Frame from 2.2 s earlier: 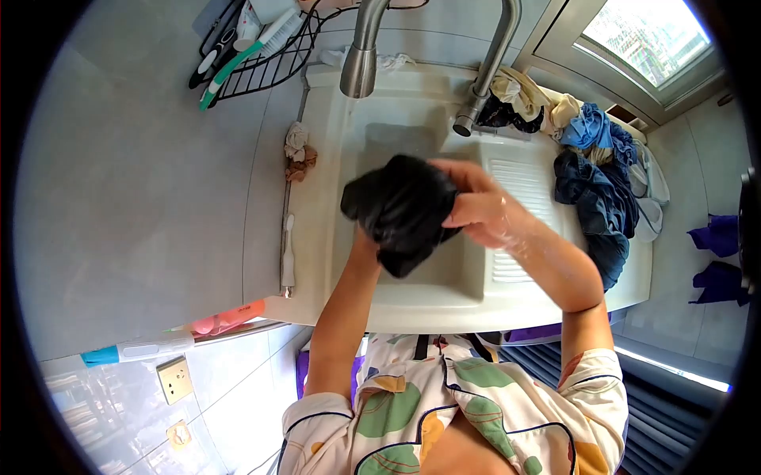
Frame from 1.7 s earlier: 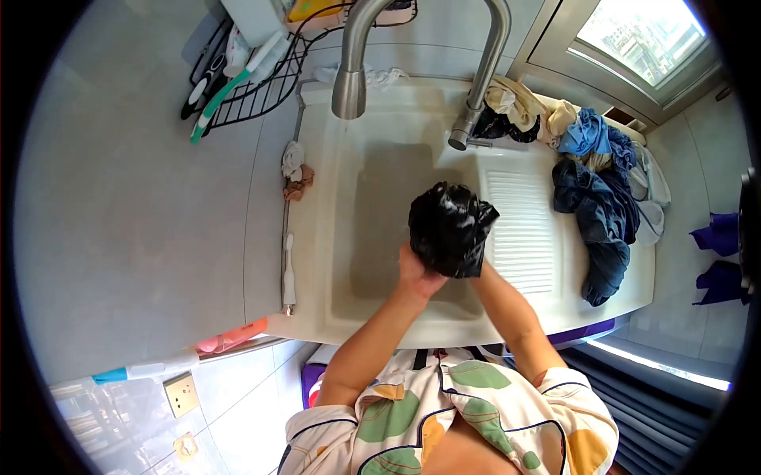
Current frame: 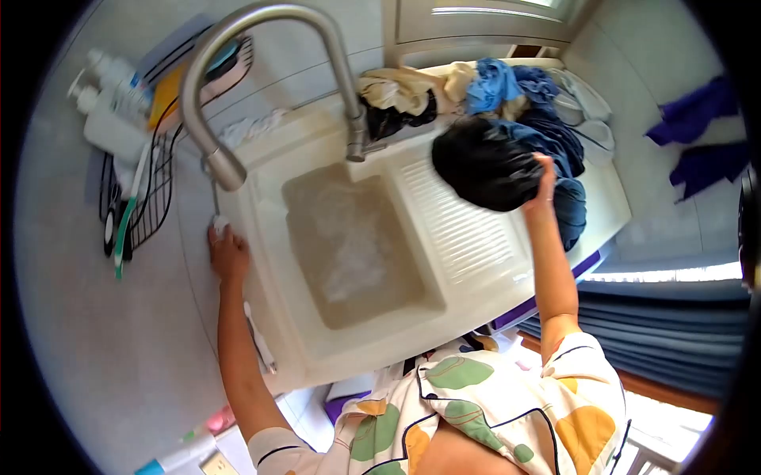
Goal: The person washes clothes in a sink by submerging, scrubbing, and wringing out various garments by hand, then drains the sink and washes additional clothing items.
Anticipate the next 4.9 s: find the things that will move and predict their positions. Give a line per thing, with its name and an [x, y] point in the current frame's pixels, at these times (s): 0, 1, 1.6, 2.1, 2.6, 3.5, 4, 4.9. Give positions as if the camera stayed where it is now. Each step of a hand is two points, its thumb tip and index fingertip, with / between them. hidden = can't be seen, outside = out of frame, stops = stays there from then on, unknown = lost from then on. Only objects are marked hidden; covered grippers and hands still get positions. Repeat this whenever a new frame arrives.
large black garment: [487, 164] [581, 136] stops
bunch of small white and tan socks: [222, 232] [349, 272] [366, 268] [346, 270] [372, 252] [356, 243] [337, 265] [351, 309]
left hand: [245, 239]/[235, 223] [342, 267]/[344, 263] [353, 259]/[359, 257] [338, 259]/[348, 253] [362, 244]/[359, 239] [355, 241]/[357, 242] [318, 243]/[328, 233] [351, 315]/[346, 305]
right hand: [538, 155]/[529, 155] [364, 273]/[358, 254] [360, 245]/[365, 249] [343, 267]/[347, 267] [369, 240]/[361, 245] [363, 233]/[367, 221] [320, 249]/[324, 244] [386, 315]/[385, 311]

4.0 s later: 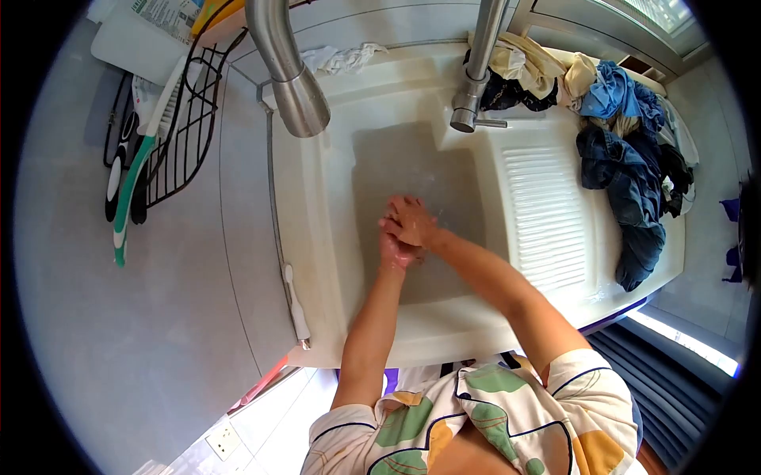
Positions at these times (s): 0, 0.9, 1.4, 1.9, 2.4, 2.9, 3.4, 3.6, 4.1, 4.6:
bunch of small white and tan socks: [404, 241] [404, 287] [373, 281] [381, 285] [387, 262] [409, 249] [436, 234] [389, 223] [273, 197] [273, 197]
left hand: [390, 212]/[403, 203] [403, 296]/[398, 282] [382, 283]/[376, 273] [386, 286]/[377, 272] [375, 261]/[380, 254] [404, 236]/[422, 239] [408, 207]/[405, 208] [309, 192]/[291, 178] [336, 187]/[325, 162] [448, 233]/[442, 217]
right hand: [388, 218]/[393, 212] [438, 302]/[436, 296] [369, 212]/[367, 210] [397, 112]/[396, 106] [376, 235]/[369, 235] [405, 252]/[392, 250] [461, 210]/[451, 223] [478, 242]/[474, 240] [487, 254]/[483, 252] [493, 253]/[490, 250]

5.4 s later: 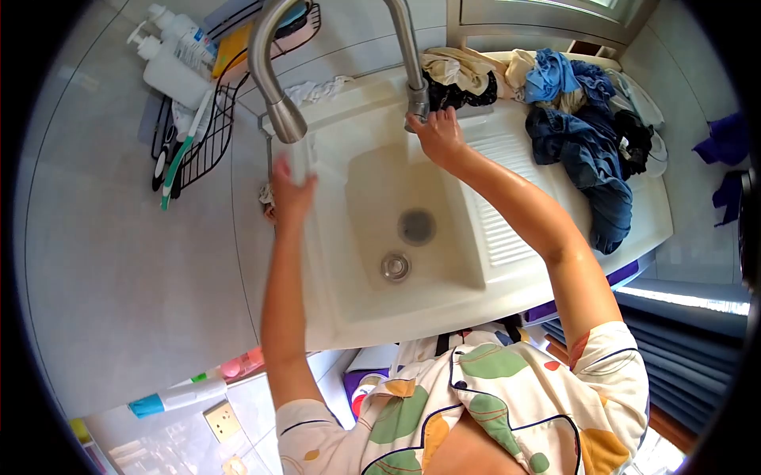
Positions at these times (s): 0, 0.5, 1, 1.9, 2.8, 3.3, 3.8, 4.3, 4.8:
round metal drain stopper: [396, 266] [396, 266] [396, 266] [396, 266] [396, 266] [396, 266] [396, 266] [395, 263] [410, 225]
steel pull-out faucet head: [287, 120] [317, 157] [350, 190] [353, 217] [421, 145] [331, 145] [388, 197] [353, 151] [363, 178]
steel faucet lever: [435, 120] [428, 117] [426, 119] [422, 129] [431, 126] stops
left hand: [322, 177]/[294, 155] [326, 129]/[316, 129] [361, 161]/[354, 165] [363, 193]/[358, 195] [409, 132]/[402, 126] [346, 137]/[338, 132] [393, 181]/[386, 174] [365, 140]/[357, 134] [373, 160]/[364, 152]
right hand: [424, 132]/[412, 119] [423, 128]/[405, 123] [421, 128]/[404, 121] [423, 150]/[408, 128] [485, 131]/[508, 115] [443, 167]/[448, 157] [469, 239]/[466, 232] [410, 261]/[399, 247] [408, 238]/[398, 226]

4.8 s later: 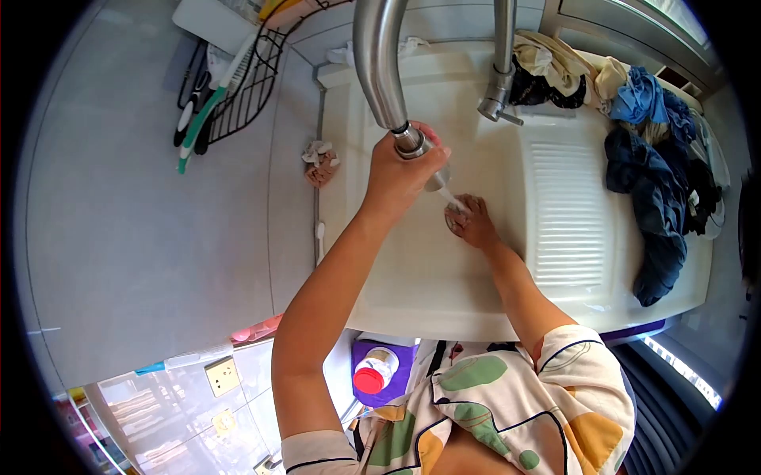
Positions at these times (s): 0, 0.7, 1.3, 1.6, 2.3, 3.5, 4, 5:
round metal drain stopper: [460, 214] [463, 218] [477, 217] [477, 217] [477, 217] hidden hidden hidden
steel pull-out faucet head: [427, 166] [348, 81] stops
beige garment: [552, 63] [552, 63] [552, 63] [552, 63] [579, 106] [489, 349] stops
black patterned garment: [541, 91] [541, 91] [541, 91] [541, 91] [565, 148] [477, 223] [473, 246] [473, 246]
white underwear: [610, 80] [610, 80] [610, 80] [610, 80] [610, 80] [610, 80] [507, 147] [435, 133]
left hand: [445, 150]/[435, 137] [372, 53]/[350, 45] [523, 119]/[477, 93] [518, 127]/[484, 94] [678, 431]/[653, 435] [474, 193]/[478, 189] [450, 199]/[453, 197] [440, 161]/[435, 141]
right hand: [455, 228]/[447, 212] [473, 226]/[469, 210] [541, 197]/[545, 173] [545, 182]/[554, 155] [571, 129]/[584, 121] [568, 114]/[567, 86] [505, 187]/[494, 166] [509, 112]/[513, 87]

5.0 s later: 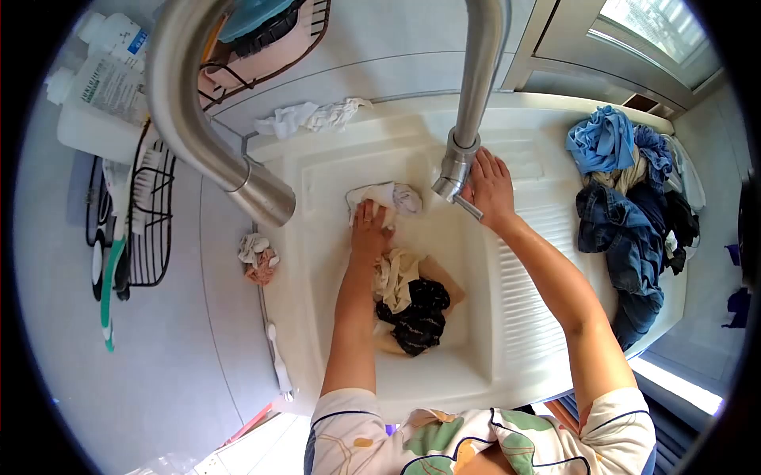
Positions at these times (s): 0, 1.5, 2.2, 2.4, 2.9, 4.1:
white underwear: [384, 201] [381, 316] [377, 317] [391, 320] [413, 349] [378, 292]
left hand: [392, 231]/[385, 211] [353, 311]/[364, 290] [357, 317]/[372, 297] [334, 319]/[342, 301] [402, 325]/[410, 323] [344, 308]/[362, 297]
right hand: [469, 183]/[474, 151] [441, 301]/[434, 272] [398, 355]/[388, 341] [433, 346]/[412, 308] [411, 360]/[400, 342] [400, 322]/[435, 300]

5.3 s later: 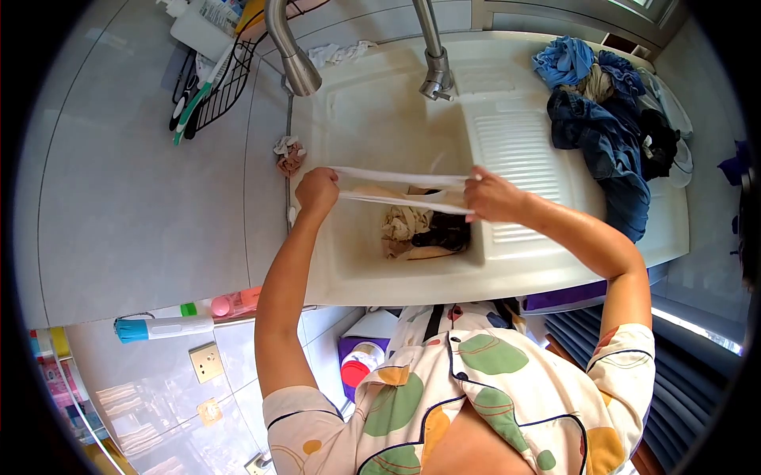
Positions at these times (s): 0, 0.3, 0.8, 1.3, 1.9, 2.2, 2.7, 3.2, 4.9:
white underwear: [402, 190] [411, 179] [398, 168] [415, 184] [393, 156] [389, 151] [382, 172] [382, 169] [389, 144]
left hand: [334, 186]/[333, 178] [352, 205]/[352, 200] [348, 182]/[348, 180] [355, 206]/[365, 199] [390, 194]/[381, 176] [397, 187]/[385, 172] [364, 179]/[369, 174] [358, 185]/[366, 180] [374, 133]/[375, 129]
right hand: [469, 218]/[477, 205] [469, 154]/[475, 150] [460, 169]/[466, 169] [467, 172]/[478, 172] [402, 160]/[400, 150] [393, 155]/[392, 140] [378, 167]/[382, 160] [387, 136]/[388, 122] [401, 135]/[393, 135]

